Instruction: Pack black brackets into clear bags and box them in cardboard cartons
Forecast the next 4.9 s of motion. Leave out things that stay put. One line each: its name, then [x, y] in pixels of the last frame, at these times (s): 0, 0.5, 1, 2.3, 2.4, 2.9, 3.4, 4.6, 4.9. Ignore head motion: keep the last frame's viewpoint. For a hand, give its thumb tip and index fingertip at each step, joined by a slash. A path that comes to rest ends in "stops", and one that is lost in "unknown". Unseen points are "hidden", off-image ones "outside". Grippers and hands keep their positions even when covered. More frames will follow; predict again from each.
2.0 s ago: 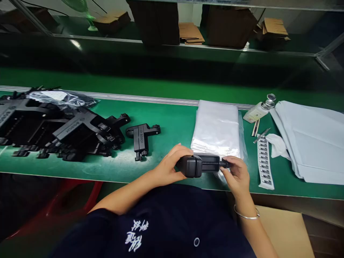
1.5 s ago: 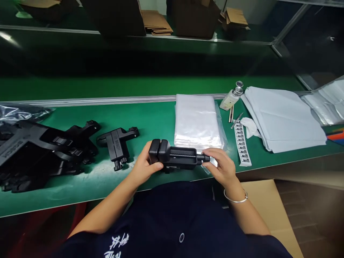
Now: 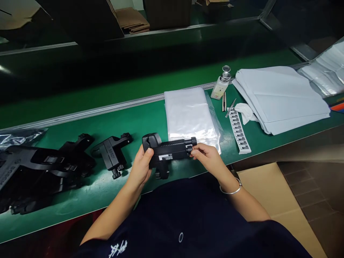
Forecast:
black plastic bracket: [166, 152] [166, 150] [170, 148] [184, 145] [184, 147] [185, 149] [178, 151] [186, 151] [203, 155]
left hand: [151, 146]/[156, 141] [147, 147]/[153, 138] [146, 140]/[158, 140] [177, 150]/[173, 127] [174, 145]/[171, 131] [169, 168]/[165, 133] [157, 148]/[167, 142] [169, 144]/[170, 132] [195, 143]/[196, 126]
right hand: [190, 150]/[190, 153] [188, 147]/[189, 148] [190, 142]/[189, 145] [197, 136]/[184, 136] [195, 139]/[180, 139] [195, 158]/[192, 143] [193, 149]/[192, 144] [204, 162]/[200, 144] [227, 165]/[214, 153]

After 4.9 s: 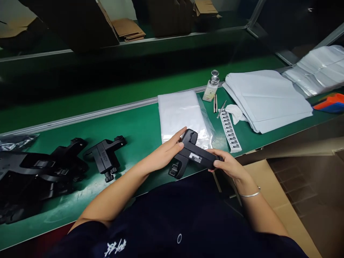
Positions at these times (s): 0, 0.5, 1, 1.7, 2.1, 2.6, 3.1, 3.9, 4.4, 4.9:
black plastic bracket: [193, 154] [221, 155] [223, 153] [208, 157] [200, 156] [186, 163] [168, 166] [147, 152] [158, 163] [161, 160]
clear plastic bag: hidden [183, 120] [183, 122] [133, 142] [135, 145] [136, 148] [130, 150] [147, 151] [160, 164] [161, 155]
left hand: [184, 142]/[186, 127] [186, 138]/[184, 137] [189, 138]/[187, 136] [165, 163]/[163, 150] [161, 156]/[161, 159] [156, 161]/[158, 164] [148, 166]/[151, 168] [187, 179]/[185, 182] [156, 175]/[167, 147] [160, 163]/[145, 130]
right hand: [216, 162]/[205, 152] [230, 173]/[220, 162] [233, 169]/[223, 159] [218, 171]/[208, 162] [211, 172]/[202, 163] [199, 176]/[190, 166] [176, 169]/[179, 172] [161, 164]/[160, 158] unknown

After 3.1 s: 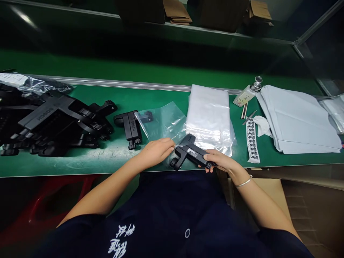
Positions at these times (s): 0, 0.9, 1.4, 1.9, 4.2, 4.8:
black plastic bracket: [191, 153] [179, 134] [189, 147] [194, 145] hidden hidden
clear plastic bag: [163, 127] [182, 132] [193, 148] [196, 140] hidden hidden
left hand: [173, 147]/[174, 150] [210, 170]/[205, 173] [185, 157]/[200, 135] [191, 147]/[185, 112] [222, 173]/[225, 171] [143, 124]/[141, 113]
right hand: [202, 158]/[200, 162] [191, 149]/[187, 143] unknown

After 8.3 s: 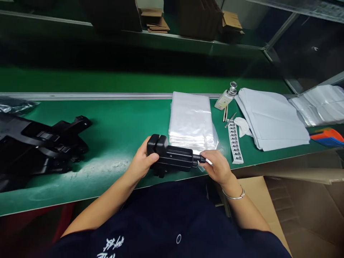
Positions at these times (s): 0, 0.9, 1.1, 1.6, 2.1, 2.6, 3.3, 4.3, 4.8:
black plastic bracket: [172, 157] [171, 153] [169, 150] [175, 146] [174, 144] [172, 146] [169, 145] [162, 138] [182, 147]
left hand: [157, 154]/[160, 141] [161, 159]/[157, 142] [156, 145]/[159, 136] [155, 136]/[165, 135] [156, 144]/[160, 134] unknown
right hand: [202, 163]/[200, 156] [202, 151]/[196, 146] [195, 150]/[193, 153] [195, 144]/[194, 141] [195, 140]/[194, 136] [190, 141]/[189, 143] [188, 144]/[187, 139] [165, 163]/[166, 161] [193, 141]/[182, 143]

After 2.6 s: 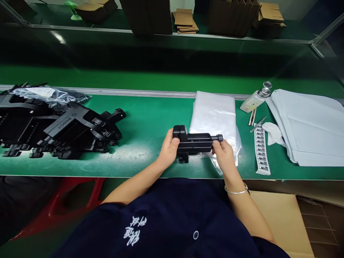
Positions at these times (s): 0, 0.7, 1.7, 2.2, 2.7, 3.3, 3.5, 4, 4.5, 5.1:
black plastic bracket: [193, 143] [191, 142] [184, 135] [203, 146] [204, 150] [199, 152] [197, 151] [182, 150] [186, 152] [187, 139]
right hand: [213, 140]/[210, 143] [210, 143]/[209, 139] [185, 159]/[186, 157] [216, 141]/[203, 142] unknown

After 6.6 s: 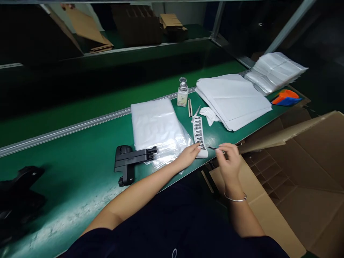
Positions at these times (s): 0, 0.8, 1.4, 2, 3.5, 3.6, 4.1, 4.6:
black plastic bracket: [131, 160] [132, 173] [132, 174] [132, 174] [128, 176] [126, 179] [164, 159] [191, 151]
small label sticker: [212, 148] [132, 173] [131, 174] [131, 174] [129, 177] [127, 180] [166, 163] [193, 154]
left hand: [205, 150]/[205, 147] [120, 174]/[124, 162] [119, 175]/[122, 162] [119, 175]/[122, 162] [111, 185]/[107, 171] [105, 180]/[103, 169] [151, 142]/[157, 140] [152, 134]/[153, 137]
right hand: [216, 148]/[215, 150] [133, 166]/[136, 169] [135, 167]/[137, 170] [134, 167]/[137, 171] [136, 174]/[135, 161] [133, 183]/[130, 169] [176, 166]/[172, 158] [202, 159]/[197, 154]

